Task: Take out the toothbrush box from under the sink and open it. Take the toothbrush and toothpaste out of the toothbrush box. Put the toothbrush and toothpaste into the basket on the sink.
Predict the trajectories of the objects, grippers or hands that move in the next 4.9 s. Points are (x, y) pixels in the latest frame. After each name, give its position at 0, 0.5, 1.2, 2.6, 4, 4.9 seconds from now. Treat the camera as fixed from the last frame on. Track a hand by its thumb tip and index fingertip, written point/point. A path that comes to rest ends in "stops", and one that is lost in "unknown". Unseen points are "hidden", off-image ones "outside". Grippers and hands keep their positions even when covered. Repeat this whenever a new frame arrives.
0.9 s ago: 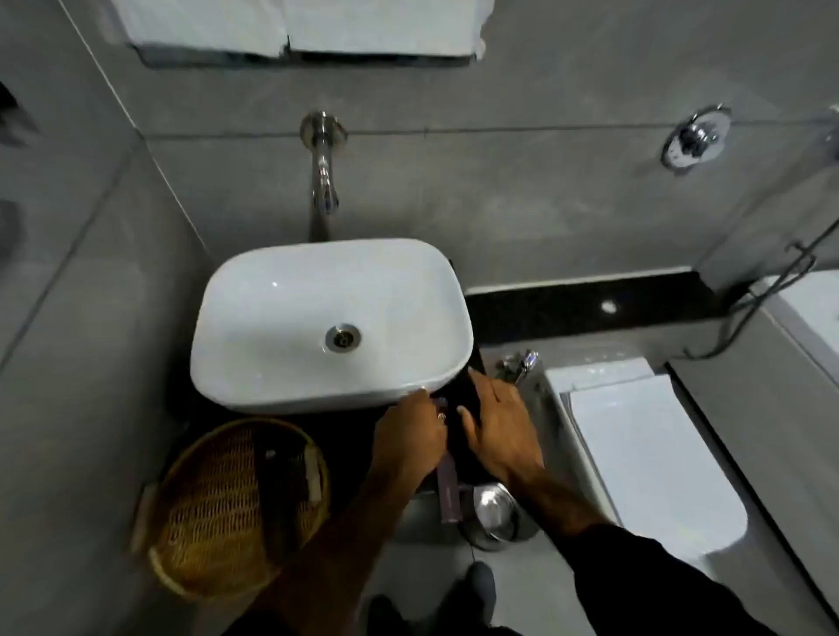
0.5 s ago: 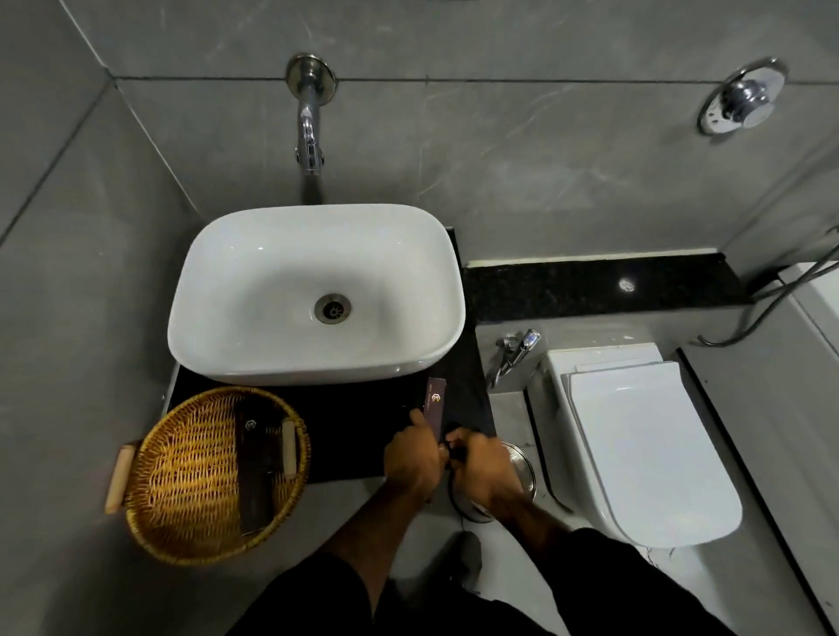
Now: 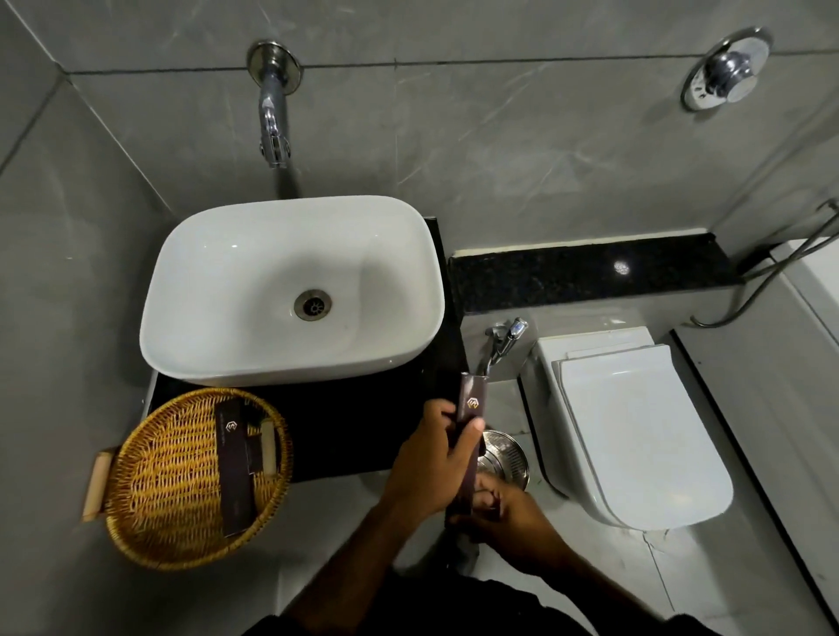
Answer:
long dark brown toothbrush box: (468, 443) (511, 455) (505, 503) (563, 476) hidden hidden
white toothbrush: hidden hidden hidden (533, 632) (267, 488) (201, 481)
small toothpaste tube: hidden hidden hidden (537, 559) (224, 484) (172, 457)
left hand: (479, 421)/(456, 409) (422, 404)/(429, 416) (446, 472)/(452, 477) (518, 521)/(535, 547) (211, 463)/(217, 433) (171, 454)/(171, 451)
right hand: (452, 525)/(449, 496) (565, 458)/(584, 425) (527, 518)/(579, 423) (558, 536)/(558, 513) (262, 494)/(255, 493) (201, 466)/(213, 450)

